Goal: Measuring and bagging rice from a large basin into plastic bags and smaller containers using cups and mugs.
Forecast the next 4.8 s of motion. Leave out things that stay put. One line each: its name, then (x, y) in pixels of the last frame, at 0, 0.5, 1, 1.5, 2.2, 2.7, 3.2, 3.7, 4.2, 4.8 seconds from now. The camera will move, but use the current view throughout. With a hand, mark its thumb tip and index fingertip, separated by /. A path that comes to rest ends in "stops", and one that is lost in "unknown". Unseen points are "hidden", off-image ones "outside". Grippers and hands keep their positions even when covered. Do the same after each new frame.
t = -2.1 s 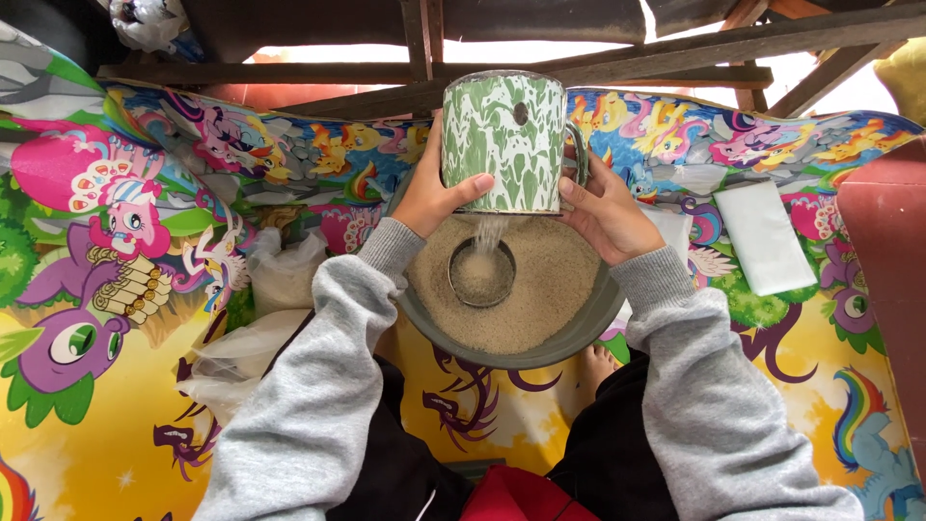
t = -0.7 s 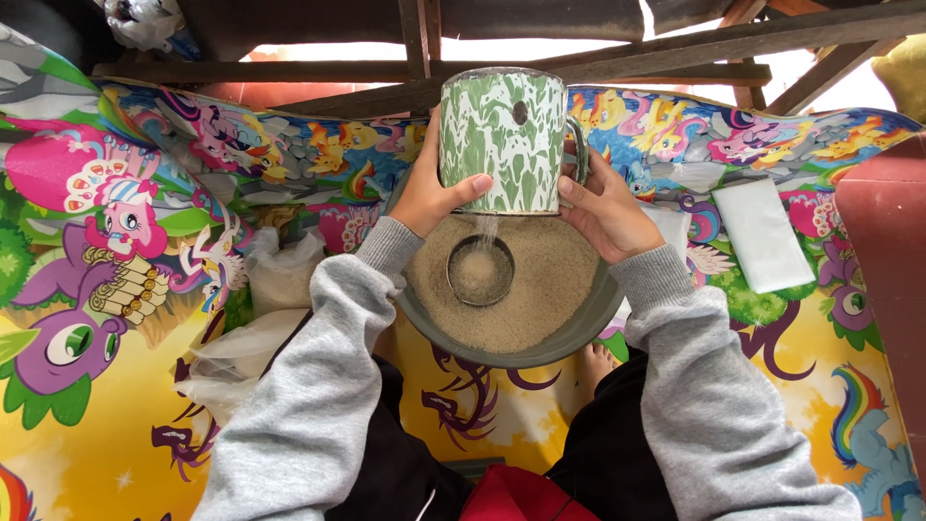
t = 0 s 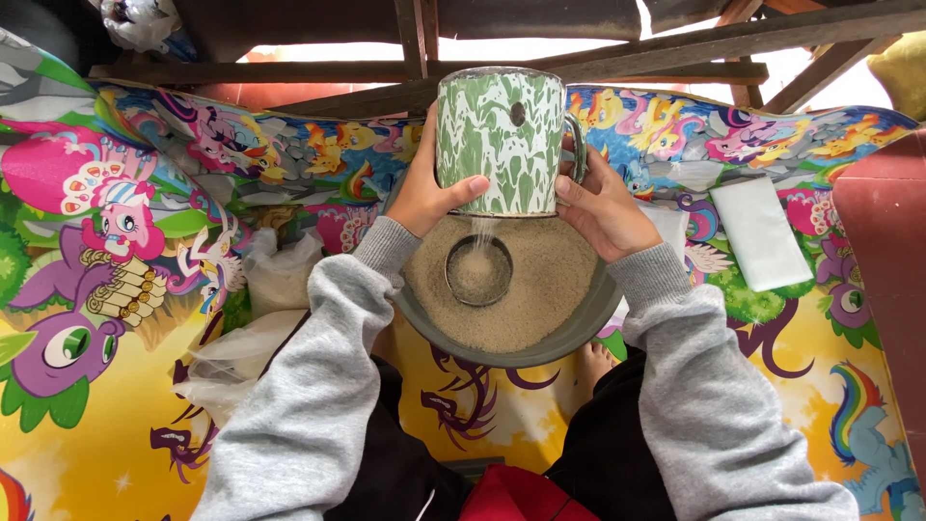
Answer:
green and white marbled enamel mug: (499, 142) (501, 142) (501, 146) (501, 149) (499, 145) (501, 165) (500, 193) (547, 218) (567, 221) (556, 250)
left hand: (494, 175)/(446, 90) (492, 177)/(445, 91) (484, 189)/(441, 91) (484, 191)/(440, 90) (485, 166)/(452, 109) (472, 130)/(474, 147) (465, 144)/(486, 177) (495, 191)/(488, 214) (409, 245)/(388, 225) (374, 247)/(354, 230)
right hand: (562, 179)/(562, 141) (561, 183)/(563, 140) (557, 189)/(562, 135) (555, 191)/(562, 130) (562, 175)/(558, 145) (565, 165)/(556, 156) (547, 239)/(566, 216) (581, 271)/(607, 264) (569, 265)/(573, 263) (556, 284)/(560, 287)

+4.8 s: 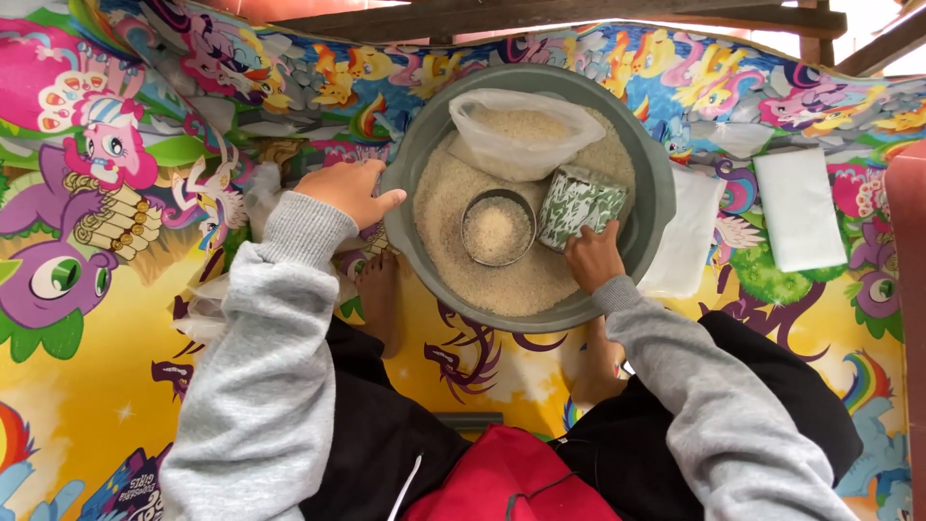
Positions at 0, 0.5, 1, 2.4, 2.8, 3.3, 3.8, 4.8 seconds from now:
green and white marbled enamel mug: (582, 210) (566, 234) (575, 240) (555, 120) (531, 123) (530, 111) (533, 103) (530, 88)
left hand: (398, 190)/(375, 170) (407, 195)/(387, 173) (411, 202)/(390, 181) (482, 77)/(517, 141) (478, 61)/(492, 87) (487, 68)/(491, 83) (499, 78)/(492, 76) (494, 85)/(488, 55)
right hand: (578, 246)/(581, 249) (560, 276)/(574, 257) (592, 237)/(607, 232) (604, 175)/(600, 161) (630, 142)/(590, 130) (615, 111)/(588, 102) (615, 97)/(577, 93) (607, 104)/(580, 85)

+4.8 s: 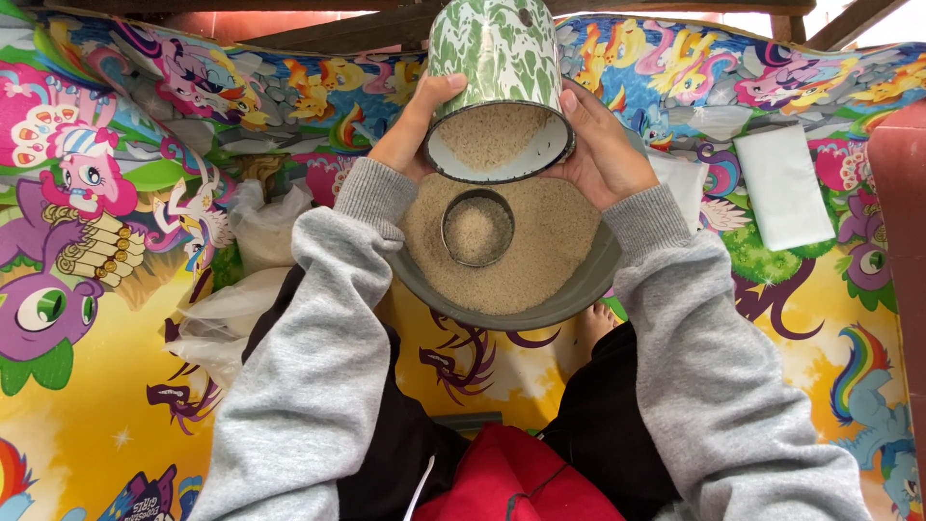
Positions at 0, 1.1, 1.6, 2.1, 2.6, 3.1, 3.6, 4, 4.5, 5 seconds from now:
left hand: (456, 82)/(454, 56) (451, 87)/(443, 40) (450, 92)/(438, 34) stops
right hand: (569, 92)/(545, 78) (559, 98)/(555, 62) (558, 99)/(558, 60) stops

